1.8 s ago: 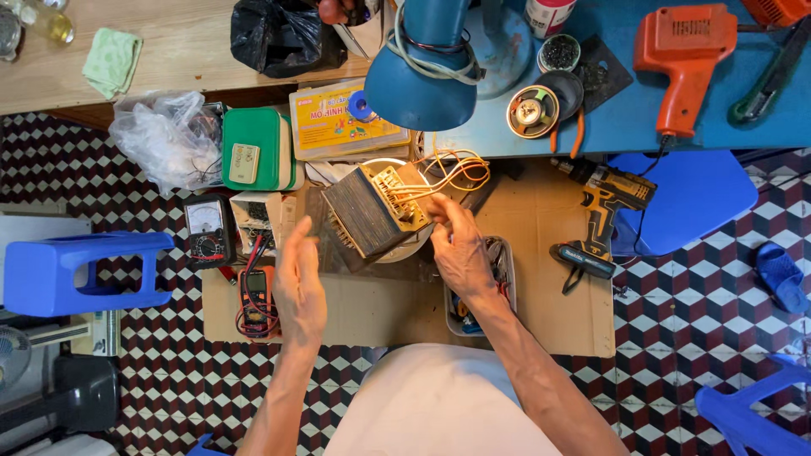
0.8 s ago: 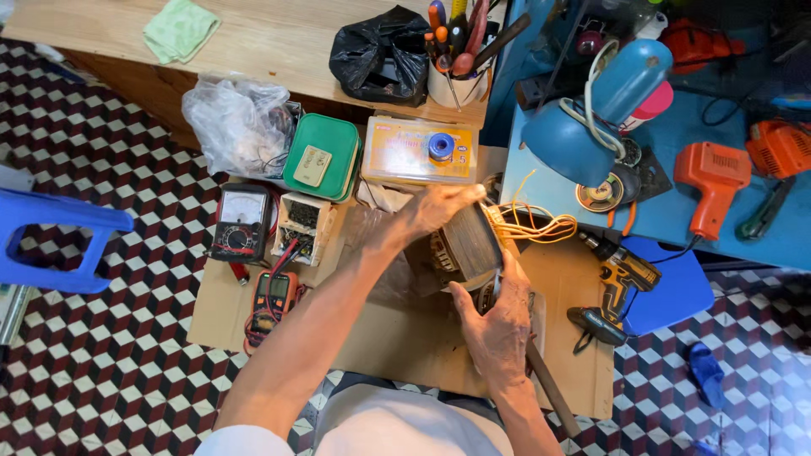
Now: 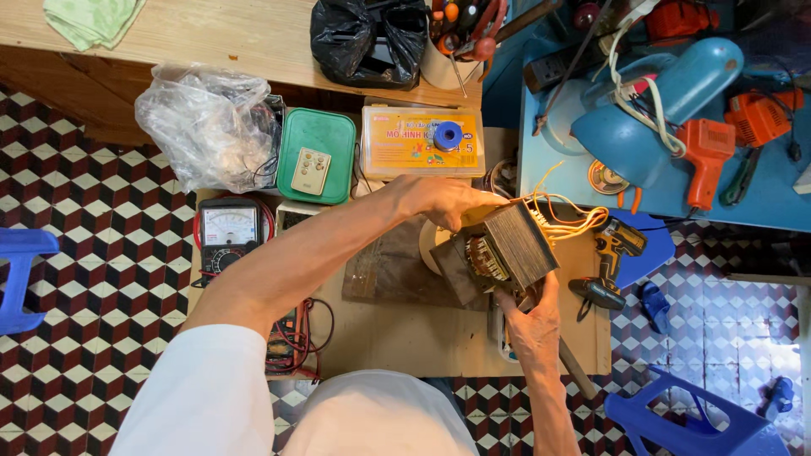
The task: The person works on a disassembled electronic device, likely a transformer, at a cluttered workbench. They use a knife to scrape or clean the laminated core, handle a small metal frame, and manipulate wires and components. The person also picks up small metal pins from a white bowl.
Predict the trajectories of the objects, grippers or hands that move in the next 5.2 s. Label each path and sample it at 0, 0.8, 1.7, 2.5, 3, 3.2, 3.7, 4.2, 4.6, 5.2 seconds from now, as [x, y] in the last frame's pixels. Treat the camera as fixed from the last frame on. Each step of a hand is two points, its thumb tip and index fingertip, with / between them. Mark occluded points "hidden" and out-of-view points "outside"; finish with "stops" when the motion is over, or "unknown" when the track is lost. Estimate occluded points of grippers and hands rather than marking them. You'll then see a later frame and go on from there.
transformer with orange wires: [512, 247] [506, 250] [506, 244] [526, 243] [519, 242] [519, 241] [518, 242] [512, 247] [480, 312] [449, 418]
left hand: [452, 229]/[514, 200] [458, 233]/[505, 201] [455, 227]/[509, 194] [393, 239]/[399, 248] [419, 277]/[422, 257] [441, 239]/[446, 219] [474, 220]/[505, 181] [474, 234]/[514, 206] [440, 292]/[465, 261] [422, 389]/[451, 374]
right hand: [497, 290]/[534, 260] [495, 286]/[532, 270] [500, 284]/[542, 254] [505, 284]/[547, 262] [505, 284]/[550, 258] [507, 295]/[546, 268] [513, 288]/[564, 250] [500, 283]/[549, 255] [477, 349]/[527, 307] [442, 448]/[483, 412]

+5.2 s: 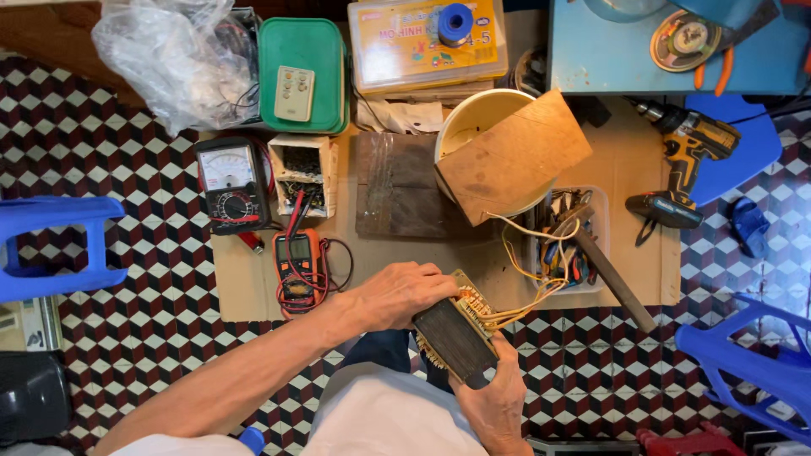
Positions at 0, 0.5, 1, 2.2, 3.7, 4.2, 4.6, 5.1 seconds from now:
transformer with orange wires: [456, 338] [416, 255] [394, 206] [404, 159] stops
rectangular wooden board: [513, 156] [513, 156] [513, 156] [410, 122] [425, 184] [418, 178] [424, 181] [426, 184]
long thin metal bolt: hidden hidden hidden [494, 111] [494, 149] [529, 131] [591, 125] [568, 139]
long thin metal bolt: hidden hidden hidden [501, 164] [501, 164] [503, 162] [537, 159] [534, 156]
left hand: [426, 309]/[455, 293] [391, 230]/[417, 218] [362, 184]/[393, 168] [434, 128]/[386, 106] [429, 180]/[402, 168] [425, 176]/[399, 164] [434, 180]/[403, 166] [437, 184]/[406, 170]
right hand: [452, 367]/[496, 333] [412, 282]/[450, 261] [384, 233]/[423, 211] [576, 148]/[574, 139] [492, 162]/[496, 166] [521, 143]/[524, 142] [574, 139]/[578, 134] [570, 146]/[559, 138]

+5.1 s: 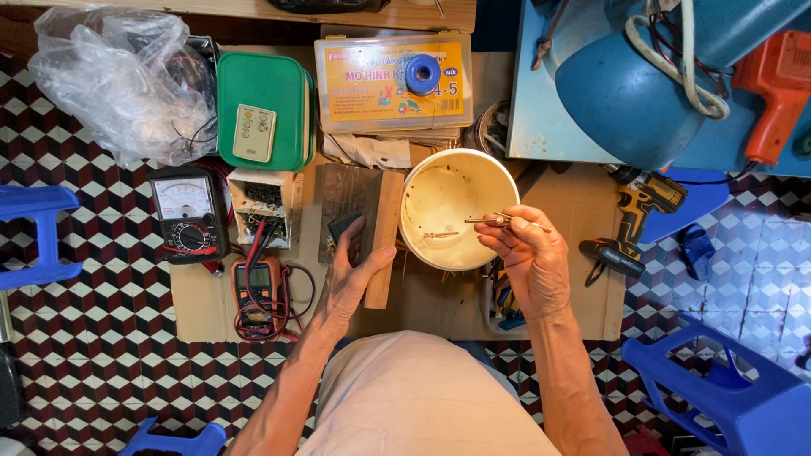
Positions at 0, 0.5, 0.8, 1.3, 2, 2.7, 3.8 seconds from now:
rectangular wooden board: [381, 238] [385, 243] [385, 248] [388, 252] [386, 248] [369, 246] [362, 246]
long thin metal bolt: [513, 223] [519, 231] [526, 233] [526, 239] [523, 203] [475, 200] hidden
long thin metal bolt: [487, 220] [490, 205] [523, 208] [451, 188] [451, 188] [451, 188] hidden
left hand: [388, 253]/[363, 219] [391, 259]/[367, 222] [393, 263]/[369, 226] [395, 269]/[371, 230] [391, 263]/[365, 227] [374, 260]/[352, 231] [366, 256]/[347, 230]
right hand: [518, 222]/[509, 211] [537, 215]/[514, 201] [557, 208]/[516, 201] [555, 212]/[515, 204] [544, 206]/[523, 185] [479, 187]/[472, 190] [448, 238]/[442, 236]

